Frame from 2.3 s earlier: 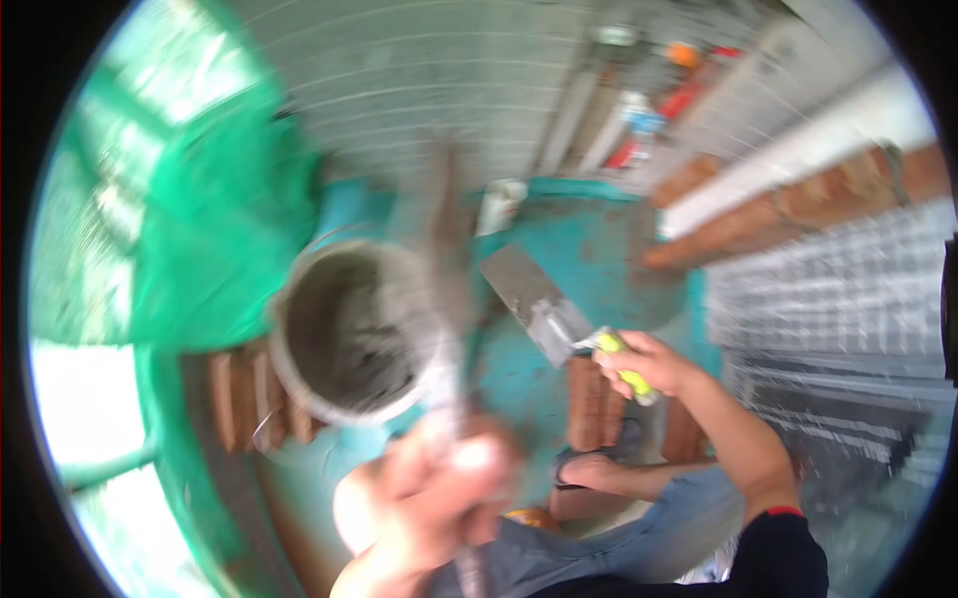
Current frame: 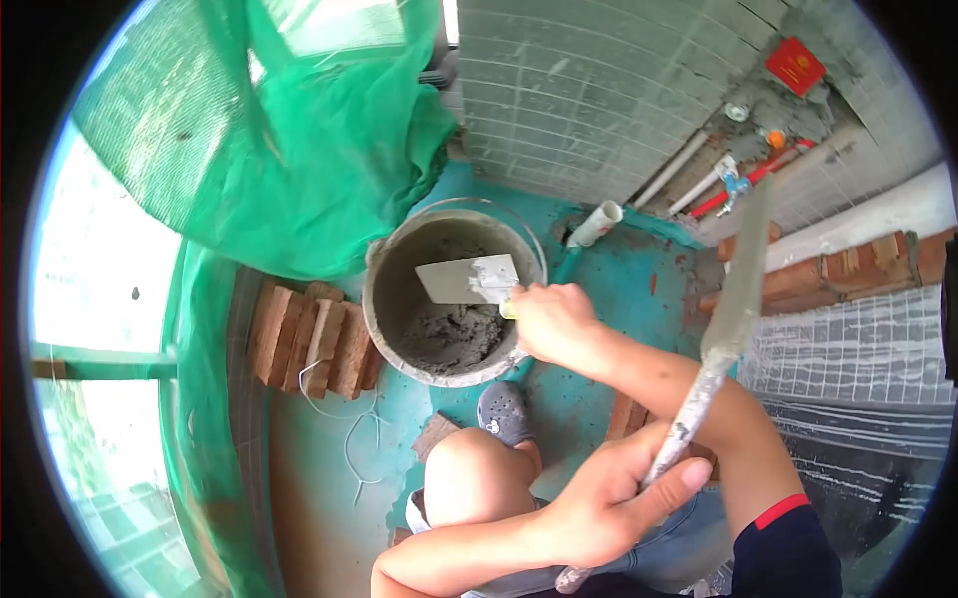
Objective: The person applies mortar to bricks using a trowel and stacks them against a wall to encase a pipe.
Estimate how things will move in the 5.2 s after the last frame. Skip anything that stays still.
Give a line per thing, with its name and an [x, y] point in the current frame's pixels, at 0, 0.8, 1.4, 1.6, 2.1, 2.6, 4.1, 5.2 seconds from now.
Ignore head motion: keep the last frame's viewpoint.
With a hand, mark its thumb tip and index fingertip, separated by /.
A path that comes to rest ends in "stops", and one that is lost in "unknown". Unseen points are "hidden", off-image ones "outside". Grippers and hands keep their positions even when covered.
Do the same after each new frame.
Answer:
trowel with yellow-green handle: [482, 283] [485, 328] [678, 314] [663, 314] [681, 286] [702, 280] [692, 292] [683, 302]
long metal brick cleaver trowel: [716, 366] [517, 282] [662, 305] [647, 305] [549, 328] [565, 332] [610, 290] [643, 286]
left hand: [701, 467]/[686, 479] [490, 400]/[543, 427] [681, 425]/[664, 450] [666, 432]/[654, 448] [562, 456]/[562, 449] [564, 450]/[560, 446] [659, 428]/[638, 450] [693, 414]/[680, 430]
right hand: [528, 321]/[527, 314] [517, 353]/[515, 339] [694, 324]/[690, 332] [676, 331]/[673, 339] [683, 295]/[682, 301] [696, 288]/[696, 294] [651, 308]/[663, 307] [657, 320]/[666, 322]

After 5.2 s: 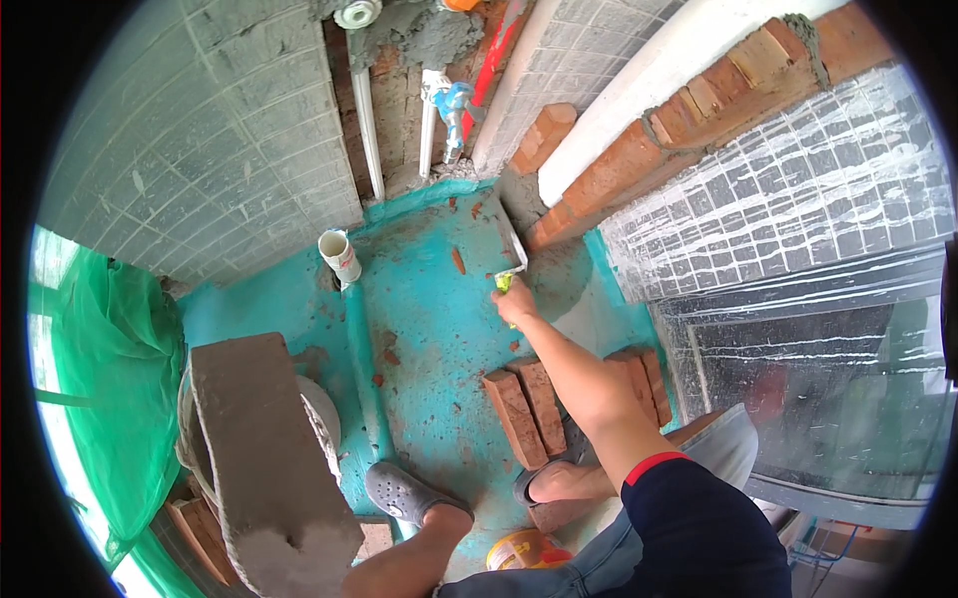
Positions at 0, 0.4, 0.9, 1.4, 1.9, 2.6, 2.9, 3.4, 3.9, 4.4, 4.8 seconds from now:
trowel with yellow-green handle: [512, 251] [530, 245] [530, 264] [509, 245] [512, 239] [512, 244] [510, 246] [518, 257] [513, 267] [508, 251] [508, 249]
long metal brick cleaver trowel: [277, 493] [287, 493] [290, 526] [290, 505] [306, 489] [302, 534] [305, 549] [299, 540] [307, 538] [330, 475] [351, 479]
right hand: [493, 290]/[507, 282] [503, 285]/[515, 281] [491, 299]/[501, 301] [489, 280]/[504, 269] [490, 272]/[501, 270] [464, 256]/[465, 264] [447, 256]/[444, 261] [486, 288]/[496, 287] [510, 316]/[521, 305] [522, 270]/[525, 274] [520, 271]/[525, 278]

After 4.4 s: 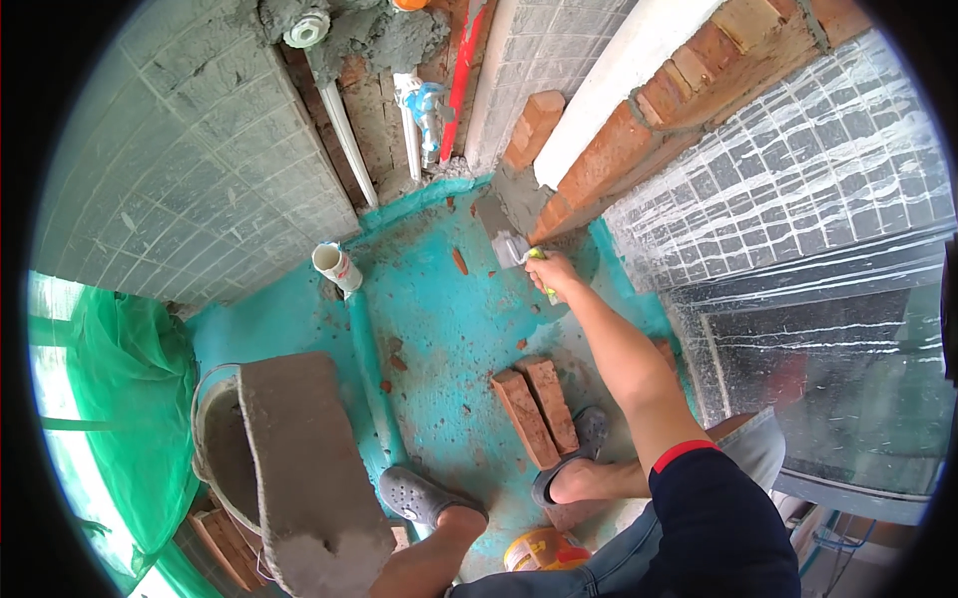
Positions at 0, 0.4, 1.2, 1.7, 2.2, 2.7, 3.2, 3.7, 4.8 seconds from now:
trowel with yellow-green handle: [510, 248] [509, 246] [495, 241] [504, 231] [513, 248] [537, 237] [482, 304] [502, 237] [522, 253]
long metal brick cleaver trowel: [314, 493] [332, 497] [325, 499] [340, 502] [339, 542] [312, 576] [305, 572] [306, 553] [312, 536]
right hand: [526, 266]/[530, 270] [524, 268]/[529, 275] [509, 257]/[513, 264] [512, 257]/[524, 256] [528, 296]/[543, 290] [537, 290]/[529, 295] [505, 334]/[505, 338] [488, 298]/[499, 290] [508, 307]/[512, 308]

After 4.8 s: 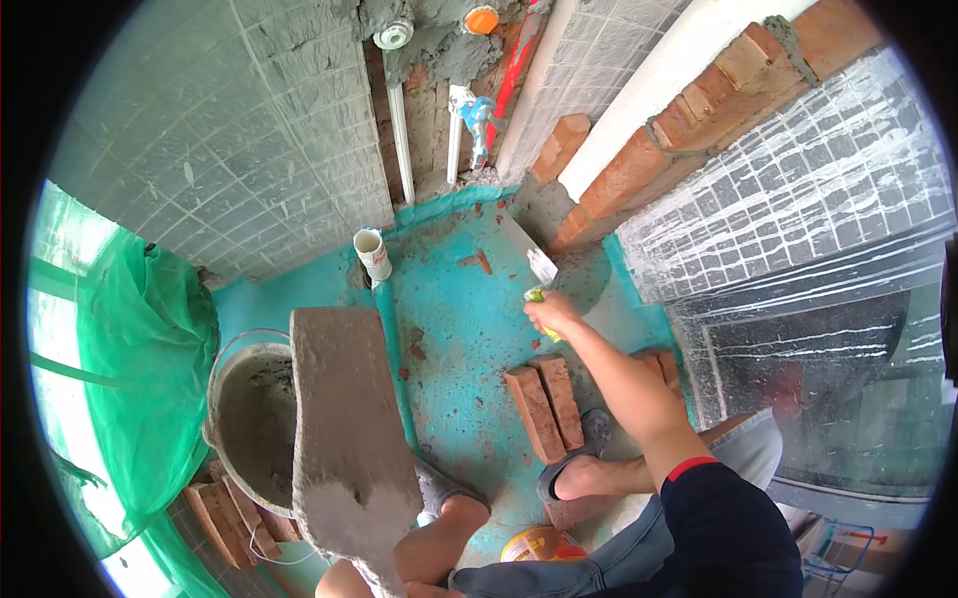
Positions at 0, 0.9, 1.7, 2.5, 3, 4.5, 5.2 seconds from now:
trowel with yellow-green handle: [537, 265] [482, 310] [311, 401] [315, 416] stops
long metal brick cleaver trowel: [353, 471] [268, 509] [236, 558] [601, 396] [650, 358] [614, 386] [560, 397]
red brick: hidden hidden hidden outside outside [545, 404] [539, 409]
left hand: outside [304, 539]/[339, 571] [265, 560]/[299, 559] outside outside [547, 415]/[533, 400] [538, 416]/[525, 404]
right hand: [525, 309]/[528, 311] [499, 395]/[511, 398] [385, 554]/[378, 482] [626, 455]/[643, 465] [644, 457]/[651, 465] [626, 459]/[618, 462] [597, 456]/[593, 458]

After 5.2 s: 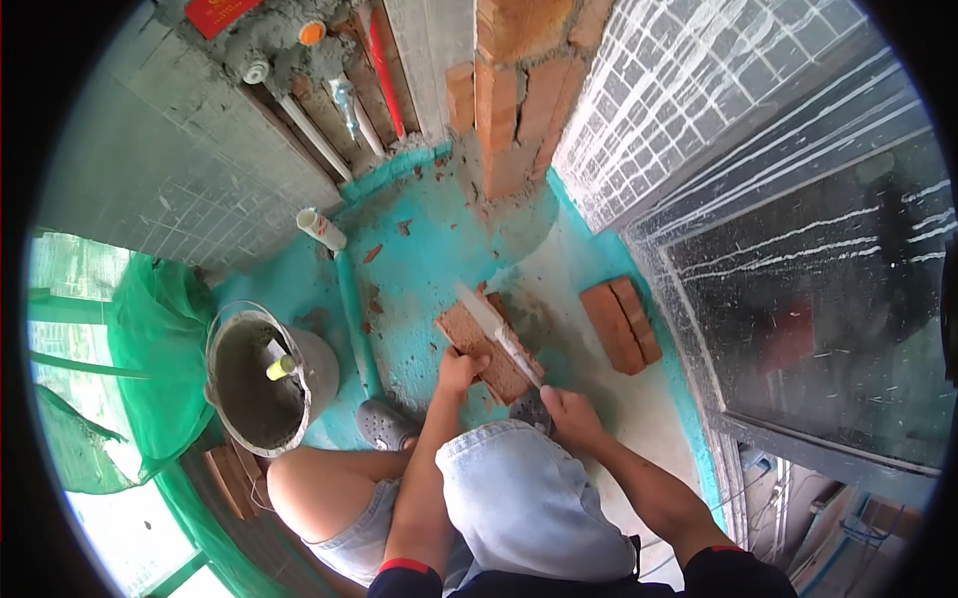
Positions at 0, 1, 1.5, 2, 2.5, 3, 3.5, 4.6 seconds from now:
long metal brick cleaver trowel: [501, 332] [563, 365] [519, 376] [517, 377] [519, 339] [568, 276] [306, 269] [279, 404]
red brick: [488, 347] [488, 344] [483, 345] [484, 345] [474, 358] [324, 328] [172, 433] [162, 464]
left hand: [485, 354]/[475, 344] [481, 356]/[473, 341] [472, 371]/[465, 349] [473, 371]/[468, 349] [479, 357]/[466, 353] [322, 356]/[313, 317] [156, 448]/[159, 415] [156, 465]/[161, 464]
right hand: [543, 393]/[547, 397] [579, 427]/[571, 429] [556, 434]/[558, 440] [551, 429]/[558, 436] [557, 416]/[561, 427] [607, 381]/[605, 396] [458, 360]/[505, 354] [300, 394]/[322, 390]

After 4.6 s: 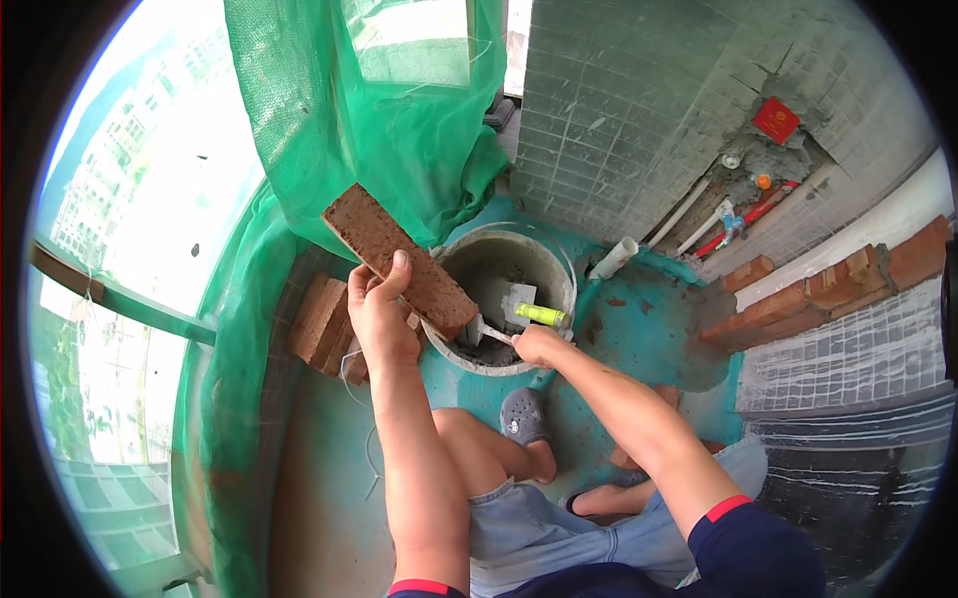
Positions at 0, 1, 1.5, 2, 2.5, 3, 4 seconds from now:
long metal brick cleaver trowel: [479, 329] [582, 231] [586, 261] [599, 259] [556, 324] [489, 333] [572, 265]
red brick: [400, 262] [497, 288] [517, 288] [497, 278] [432, 279] [408, 278] [462, 274]
left hand: [400, 254]/[386, 257] [475, 253]/[483, 259] [494, 245]/[506, 246] [467, 237]/[486, 238] [393, 250]/[423, 248] [365, 255]/[392, 246] [424, 240]/[435, 249]
right hand: [512, 342]/[529, 356] [628, 316]/[616, 343] [657, 331]/[670, 322] [641, 358]/[635, 363] [624, 369]/[635, 354] [532, 349]/[535, 351] [627, 343]/[616, 352]

